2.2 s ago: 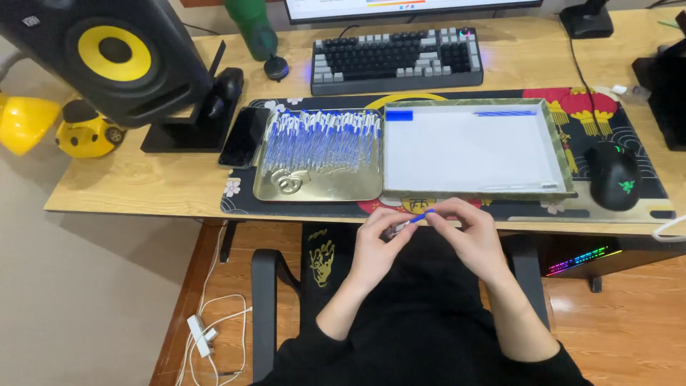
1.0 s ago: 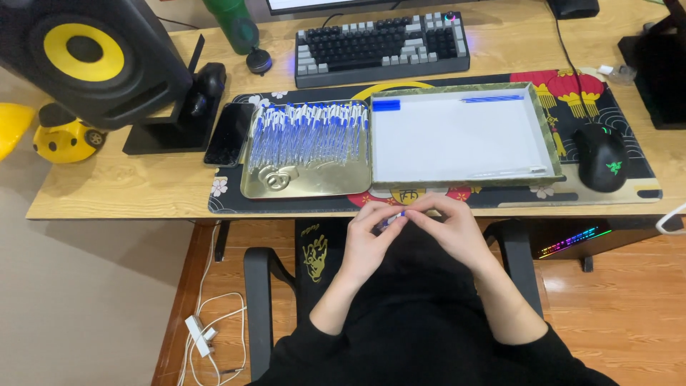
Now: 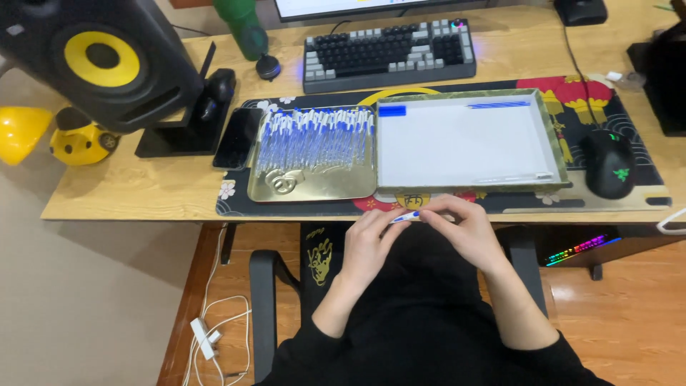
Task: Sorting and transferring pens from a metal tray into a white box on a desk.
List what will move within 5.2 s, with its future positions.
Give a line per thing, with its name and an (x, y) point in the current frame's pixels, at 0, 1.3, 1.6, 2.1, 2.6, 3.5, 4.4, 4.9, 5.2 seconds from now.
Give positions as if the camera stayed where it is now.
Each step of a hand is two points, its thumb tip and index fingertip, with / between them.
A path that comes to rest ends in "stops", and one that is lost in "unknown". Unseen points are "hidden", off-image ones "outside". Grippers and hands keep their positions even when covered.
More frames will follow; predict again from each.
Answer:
clear pen with white clip: (399, 219) (403, 224) (406, 223) (355, 183) hidden hidden hidden hidden hidden
blue pen plunger: (416, 214) (437, 219) (436, 217) (370, 164) hidden hidden hidden hidden hidden
clear pen with white clip: hidden hidden hidden hidden hidden (490, 156) (363, 219) (363, 218) (368, 218)
left hand: (409, 225)/(406, 208) (410, 228)/(416, 214) (410, 227)/(417, 212) (360, 190)/(360, 170) (309, 130)/(301, 122) (361, 190)/(369, 183) (371, 200)/(388, 203) (373, 202)/(389, 206) (379, 204)/(395, 207)
right hand: (422, 215)/(419, 213) (458, 213)/(475, 158) (473, 210)/(491, 154) (478, 199)/(496, 154) (451, 174)/(443, 155) (485, 159)/(480, 148) (397, 186)/(398, 180) (412, 184)/(413, 178) (415, 186)/(415, 183)

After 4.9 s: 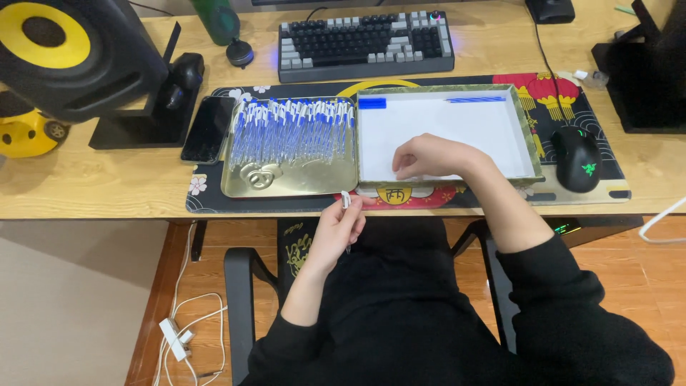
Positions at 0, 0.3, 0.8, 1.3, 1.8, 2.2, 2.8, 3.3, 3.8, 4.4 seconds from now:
clear pen with white clip: (347, 216) (352, 216) (356, 206) (368, 218) (376, 231) (376, 227) (369, 222) (365, 220) (367, 223) (369, 224)
thin blue ink refill: hidden hidden hidden hidden hidden hidden hidden hidden (457, 100) (485, 92)
left hand: (357, 199)/(374, 203) (363, 201)/(379, 204) (367, 202)/(376, 200) (378, 216)/(387, 202) (397, 228)/(401, 218) (393, 224)/(397, 215) (387, 217)/(391, 208) (383, 216)/(389, 207) (384, 219)/(390, 210) (387, 221)/(392, 211)
right hand: (396, 179)/(396, 174) (398, 182)/(398, 179) (414, 171)/(408, 169) (415, 180)/(407, 171) (402, 215)/(397, 211) (401, 217)/(396, 212) (394, 218)/(382, 204) (475, 114)/(477, 111) (479, 101)/(477, 102) (483, 102)/(488, 94)

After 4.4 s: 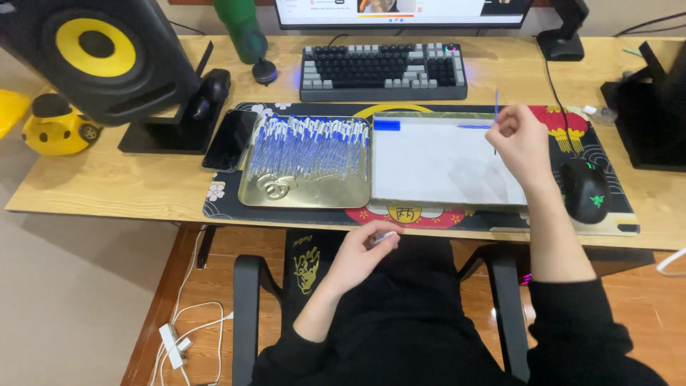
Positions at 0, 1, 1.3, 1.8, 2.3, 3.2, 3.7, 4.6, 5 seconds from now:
thin blue ink refill: (496, 121) (438, 223) (428, 226) hidden hidden hidden hidden hidden hidden
blue pen plunger: hidden hidden hidden hidden hidden (398, 144) (417, 233) stops
left hand: (396, 237)/(402, 227) (404, 245)/(411, 234) (409, 248)/(415, 236) (388, 234)/(394, 226) (393, 233)/(399, 224) (395, 234)/(401, 225) (399, 240)/(408, 233) (403, 241)/(404, 229) (404, 239)/(408, 227)
right hand: (494, 131)/(498, 123) (435, 226)/(427, 221) (425, 230)/(418, 224) (443, 151)/(426, 157) (397, 133)/(398, 134) (405, 148)/(409, 146) (420, 236)/(417, 227) (416, 234)/(409, 229) (414, 231)/(409, 226)

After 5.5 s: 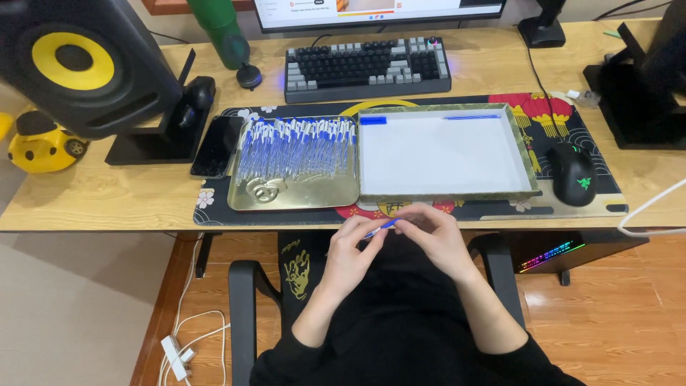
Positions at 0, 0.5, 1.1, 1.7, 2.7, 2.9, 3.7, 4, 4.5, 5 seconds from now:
clear pen with white clip: (371, 234) (378, 234) (380, 227) (390, 231) (386, 236) (387, 234) (392, 237) (405, 241) (292, 153) hidden
blue pen plunger: (390, 223) (388, 228) (395, 222) (407, 225) hidden hidden (421, 231) hidden hidden hidden
left hand: (386, 231)/(388, 219) (388, 236)/(392, 218) (385, 233)/(387, 221) (384, 236)/(391, 218) (396, 239)/(399, 225) (396, 238)/(397, 223) (398, 239)/(402, 228) (408, 247)/(411, 236) (294, 158)/(295, 159) (320, 148)/(313, 146)
right hand: (396, 225)/(392, 213) (391, 229)/(389, 225) (401, 223)/(397, 220) (414, 211)/(403, 211) (417, 225)/(430, 175) (420, 224)/(434, 173) (431, 220)/(443, 173) (407, 231)/(416, 183) (436, 198)/(435, 177) (454, 191)/(452, 190)

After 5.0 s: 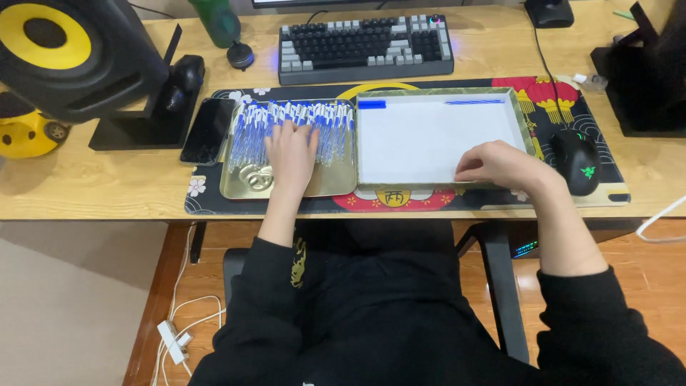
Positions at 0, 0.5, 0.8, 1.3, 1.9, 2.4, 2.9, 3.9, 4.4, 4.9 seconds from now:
clear pen with white clip: hidden (494, 175) (459, 173) (394, 170) (358, 210) (366, 212) (362, 217) (364, 214) (374, 219) (370, 215)
left hand: (316, 132)/(310, 130) (322, 135)/(315, 125) (331, 143)/(323, 128) (391, 183)/(399, 161) (349, 192)/(353, 195) (358, 195)/(364, 199) (361, 195)/(366, 203) (367, 200)/(371, 205) (387, 217)/(394, 209) (383, 214)/(388, 208)
right hand: (456, 178)/(453, 177) (463, 177)/(461, 173) (464, 173)/(468, 170) (415, 155)/(416, 136) (382, 181)/(381, 184) (361, 184)/(362, 180) (369, 176)/(368, 177) (423, 165)/(424, 160) (382, 209)/(380, 197) (384, 214)/(382, 207)

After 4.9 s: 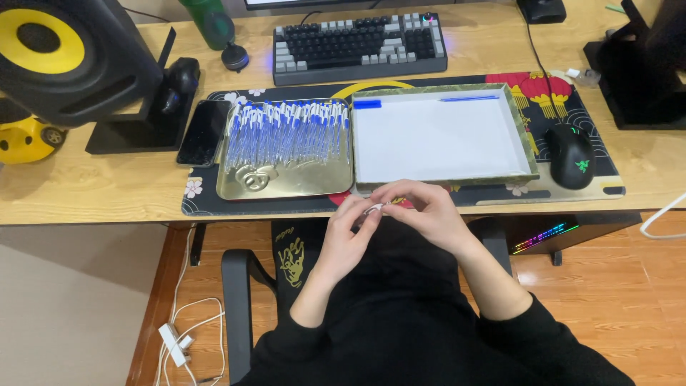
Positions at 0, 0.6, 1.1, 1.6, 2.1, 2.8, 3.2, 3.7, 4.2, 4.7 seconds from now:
thin blue ink refill: hidden hidden hidden hidden (462, 103) (461, 112) (437, 118) (404, 165) stops
right hand: (381, 211)/(379, 204) (384, 211)/(371, 194) (480, 125)/(480, 126) (483, 111)/(481, 109) (477, 105)/(474, 105) (463, 126)/(458, 107) (438, 126)/(430, 115) (402, 167)/(392, 163) stops

